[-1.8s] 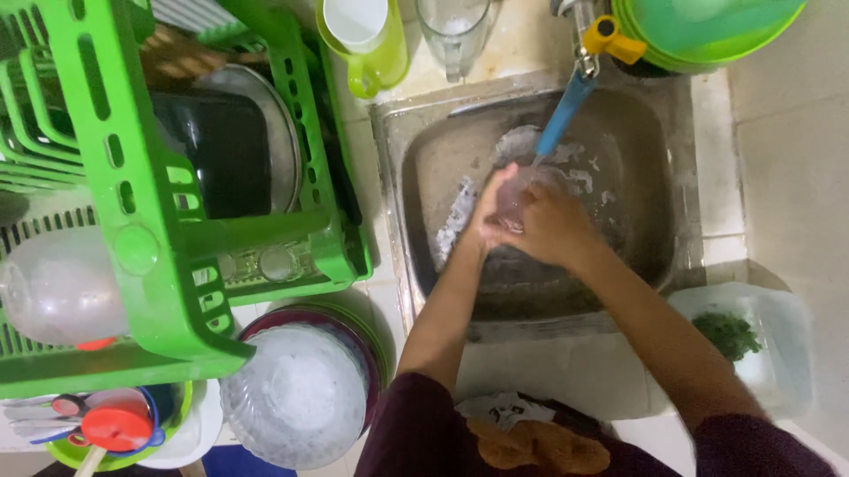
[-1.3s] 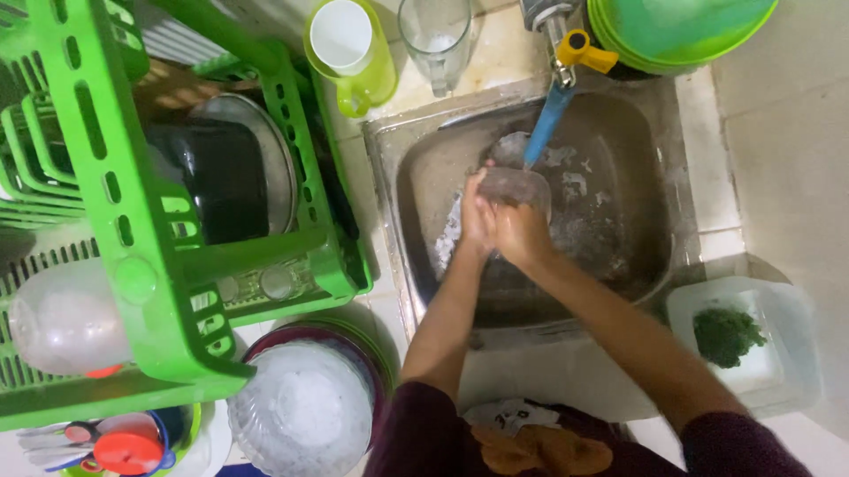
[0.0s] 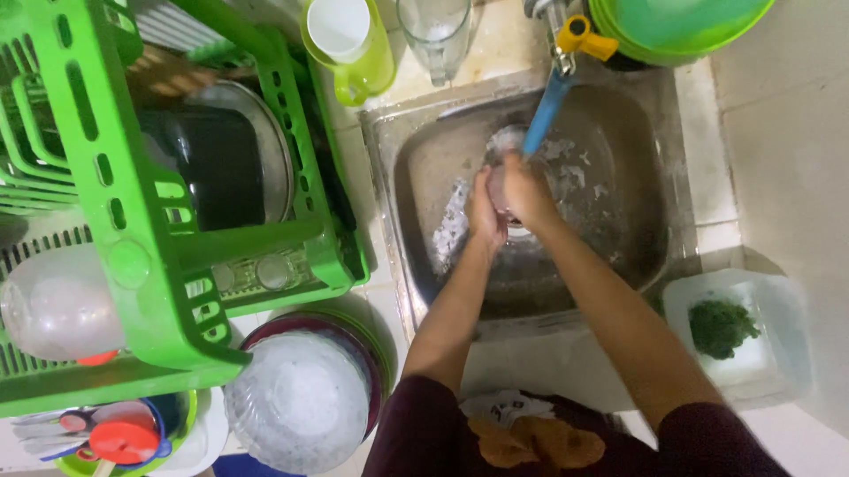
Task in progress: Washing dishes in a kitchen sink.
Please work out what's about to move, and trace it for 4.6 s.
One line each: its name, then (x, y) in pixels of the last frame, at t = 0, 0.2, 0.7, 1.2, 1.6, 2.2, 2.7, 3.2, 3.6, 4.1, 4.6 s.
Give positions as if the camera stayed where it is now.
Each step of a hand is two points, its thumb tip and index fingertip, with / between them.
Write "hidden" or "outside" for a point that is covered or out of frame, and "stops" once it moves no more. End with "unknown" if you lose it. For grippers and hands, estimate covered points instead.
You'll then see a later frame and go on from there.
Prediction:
clear ribbed drinking glass: (503, 188) (516, 189) (507, 192) (497, 190) (510, 186) (512, 179) (509, 194) (512, 190) (514, 190) (515, 197) (522, 193)
left hand: (485, 168)/(498, 169) (486, 171)/(496, 165) (484, 172)/(501, 168) (481, 165)/(490, 161) (479, 171)/(510, 169) (482, 164)/(517, 160) (481, 171)/(507, 172) (486, 164)/(509, 167) (487, 165)/(519, 172) (486, 169)/(510, 172) (490, 162)/(531, 201)
right hand: (511, 150)/(500, 181) (491, 214)/(500, 215) (516, 137)/(503, 183) (503, 162)/(484, 176) (524, 202)/(546, 164) (517, 209)/(571, 148) (493, 249)/(495, 214) (484, 229)/(505, 217) (469, 240)/(499, 221) (505, 239)/(509, 233) (514, 234)/(535, 159)

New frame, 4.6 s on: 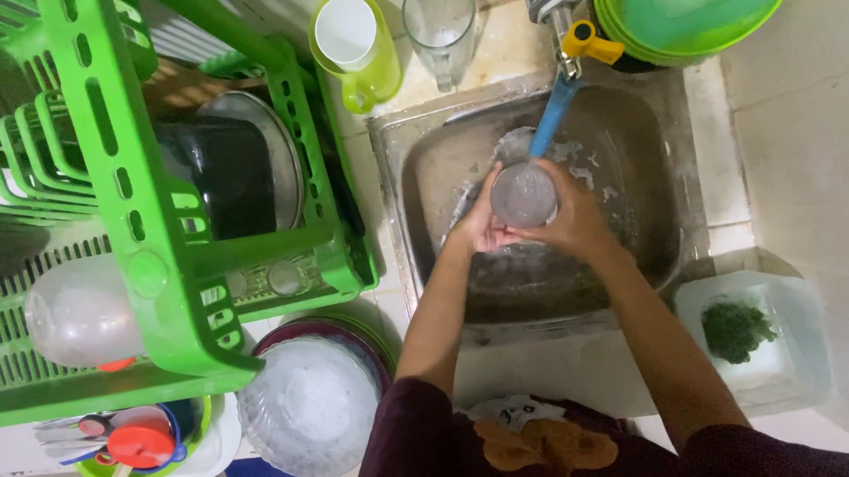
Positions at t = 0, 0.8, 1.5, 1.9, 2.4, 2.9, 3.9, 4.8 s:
clear ribbed drinking glass: (524, 195) (501, 186) (528, 184) (512, 183) (476, 204) (374, 322) (224, 388) hidden
left hand: (493, 165)/(533, 203) (500, 171)/(471, 159) (495, 165)/(544, 172) (478, 164)/(512, 178) (497, 238)/(445, 186) (422, 333)/(336, 327) (231, 426)/(145, 416) outside
right hand: (516, 235)/(536, 161) (526, 175)/(504, 179) (596, 181)/(577, 176) (567, 176)/(553, 172) (512, 155)/(512, 163) (524, 273)/(513, 249) (261, 381)/(222, 342) (236, 311)/(238, 288)

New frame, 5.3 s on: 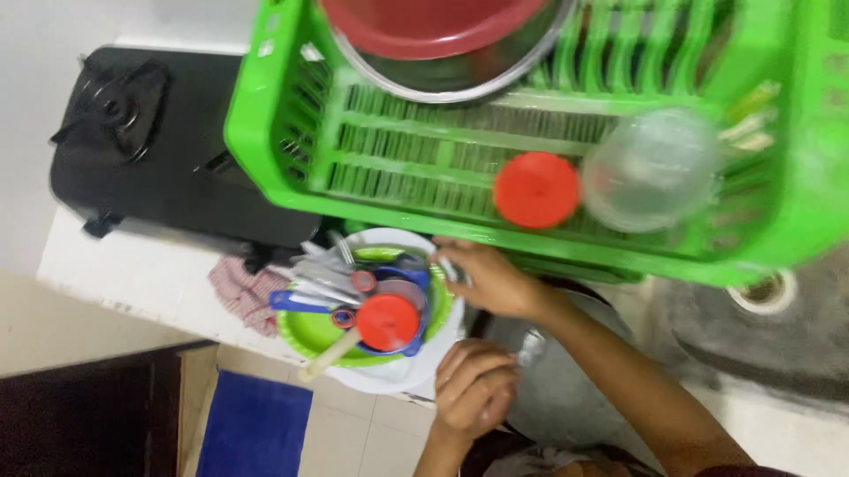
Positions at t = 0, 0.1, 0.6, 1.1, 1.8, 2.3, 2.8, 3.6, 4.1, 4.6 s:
clear glass mug with handle: (809, 75) (809, 75) (809, 75) (827, 67) (793, 208) (781, 232) (783, 211) (783, 210) (786, 215) (790, 211)
left hand: (509, 372)/(509, 372) (531, 372)/(531, 374) (723, 327)/(735, 314) (806, 129)/(763, 115) (740, 246)/(714, 251) (753, 272)/(745, 262) (755, 244)/(738, 245) (734, 245)/(733, 241) (749, 252)/(740, 245) (744, 249)/(726, 247)
right hand: (444, 283)/(435, 257) (502, 324)/(487, 307) (820, 347)/(792, 335) (823, 300)/(795, 290) (816, 254)/(804, 241) (745, 215)/(705, 236) (730, 197)/(713, 231) (738, 222)/(735, 247) (762, 191)/(708, 206) (750, 186)/(713, 220)

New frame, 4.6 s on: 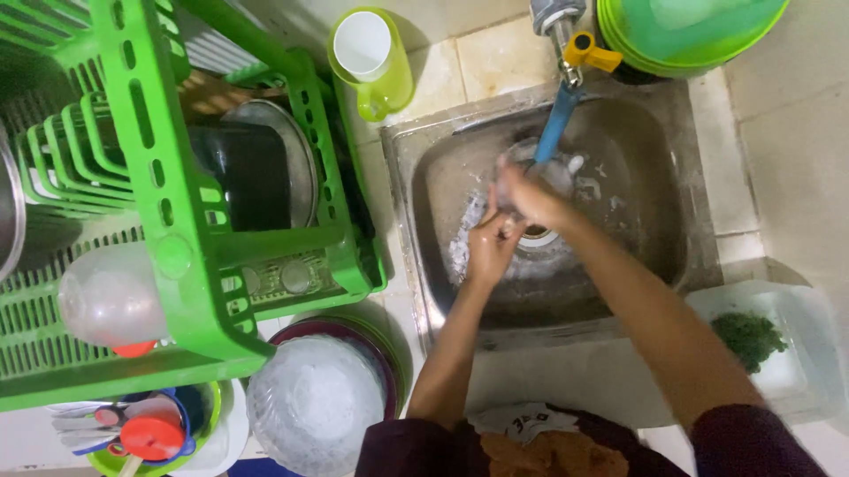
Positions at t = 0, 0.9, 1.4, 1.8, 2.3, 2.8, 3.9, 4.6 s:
clear glass mug with handle: (533, 180) (515, 194) (524, 197) (541, 198) (540, 193) (535, 195) (532, 191) (531, 213)
left hand: (528, 222)/(513, 225) (514, 224)/(515, 220) (516, 233)/(511, 231) (529, 239)/(522, 240) (519, 230)/(509, 228) (509, 226)/(504, 232) (495, 183)/(516, 192) (487, 192)/(502, 204)
right hand: (504, 160)/(511, 191) (494, 206)/(505, 199) (506, 238)/(528, 219) (503, 188)/(510, 211) (496, 194)/(498, 196) (497, 236)/(540, 221) (510, 215)/(561, 151) (529, 209)/(527, 175)

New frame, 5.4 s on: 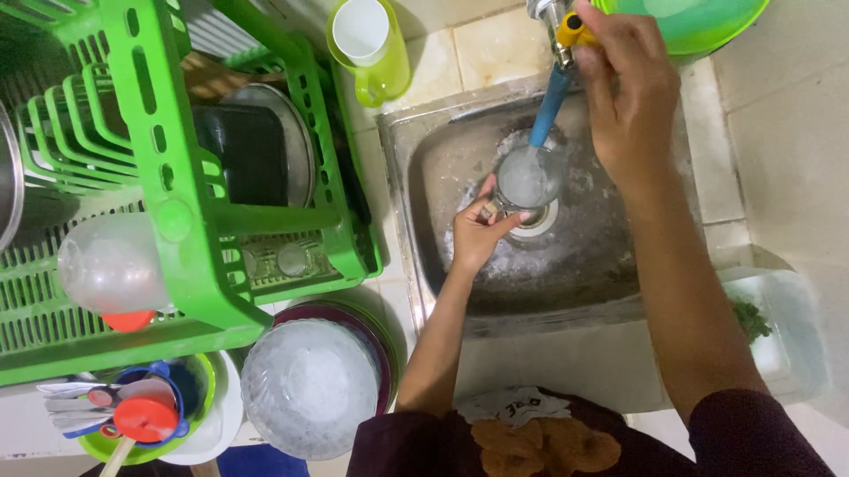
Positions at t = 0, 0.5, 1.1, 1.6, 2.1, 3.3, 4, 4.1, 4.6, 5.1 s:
clear glass mug with handle: (528, 180) (513, 189) (515, 185) (517, 178) (523, 172) (515, 180) (518, 174) (510, 173) (520, 185) (522, 175)
left hand: (520, 215)/(491, 226) (515, 222)/(492, 229) (512, 220)/(500, 222) (509, 211)/(495, 211) (516, 211)/(490, 225) (500, 199)/(491, 215) (484, 147)/(508, 154) (474, 158)/(507, 170) (488, 195)/(488, 186) (521, 211)/(486, 223)
right hand: (578, 52)/(583, 12) (510, 190)/(514, 182) (489, 194)/(496, 190) (517, 192)/(517, 194) (584, 35)/(585, 9) (514, 205)/(537, 141) (512, 166)/(551, 120) (498, 171)/(536, 129) (506, 205)/(524, 157) (599, 41)/outside

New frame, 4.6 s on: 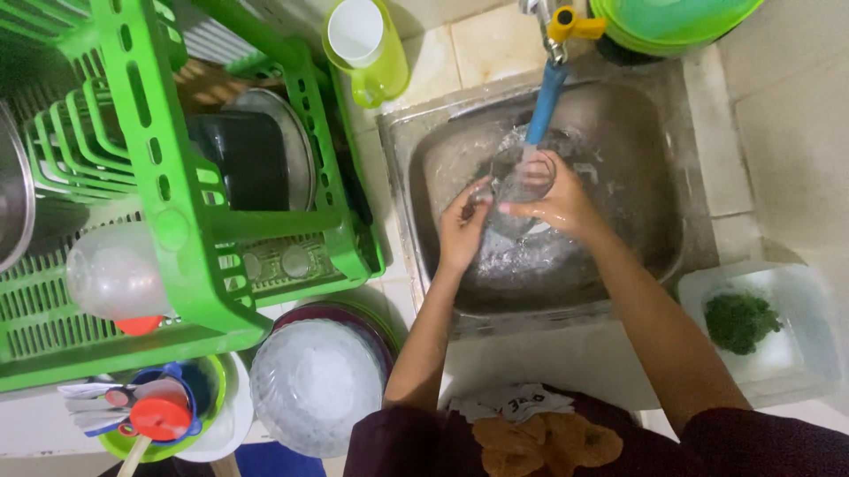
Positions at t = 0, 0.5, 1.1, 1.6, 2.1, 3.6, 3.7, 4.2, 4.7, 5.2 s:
clear glass mug with handle: (520, 186) (522, 176) (520, 163) (516, 169) (514, 177) (518, 173) (517, 176) (528, 183) (518, 174) (519, 179)
left hand: (488, 196)/(488, 187) (522, 212)/(487, 224) (519, 199)/(485, 211) (513, 203)/(483, 214) (516, 205)/(501, 211) (510, 202)/(500, 205) (506, 198)/(502, 202) (513, 208)/(509, 200) (508, 203)/(491, 206) (514, 204)/(500, 204)
right hand: (506, 205)/(523, 158) (587, 44)/(596, 3) (581, 22)/(566, 1) (540, 178)/(565, 128) (517, 137)/(496, 169) (512, 136)/(501, 153) (498, 162)/(500, 179) (495, 158)/(489, 180) (496, 138)/(478, 176) (513, 154)/(511, 179)

